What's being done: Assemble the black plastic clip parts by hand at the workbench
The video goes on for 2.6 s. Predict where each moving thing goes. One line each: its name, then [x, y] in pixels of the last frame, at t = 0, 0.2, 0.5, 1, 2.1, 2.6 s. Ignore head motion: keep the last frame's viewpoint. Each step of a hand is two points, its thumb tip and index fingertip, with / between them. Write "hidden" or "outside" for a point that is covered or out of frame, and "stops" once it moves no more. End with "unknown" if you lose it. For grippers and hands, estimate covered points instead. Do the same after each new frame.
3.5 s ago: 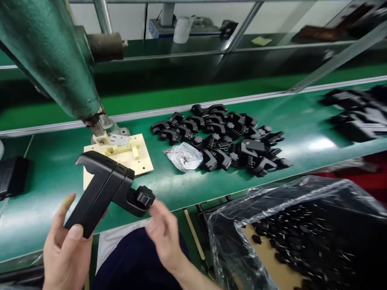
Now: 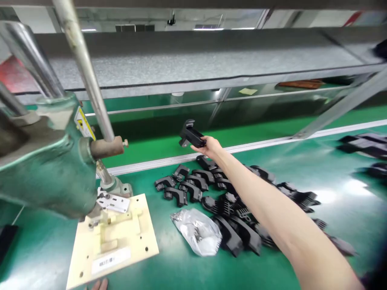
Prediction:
black plastic clip assembly with knob: [192, 135] [202, 160] [172, 260] outside outside outside
right hand: [197, 132]/[195, 135] [214, 169]/[207, 169] [182, 277]/[168, 286] outside outside outside

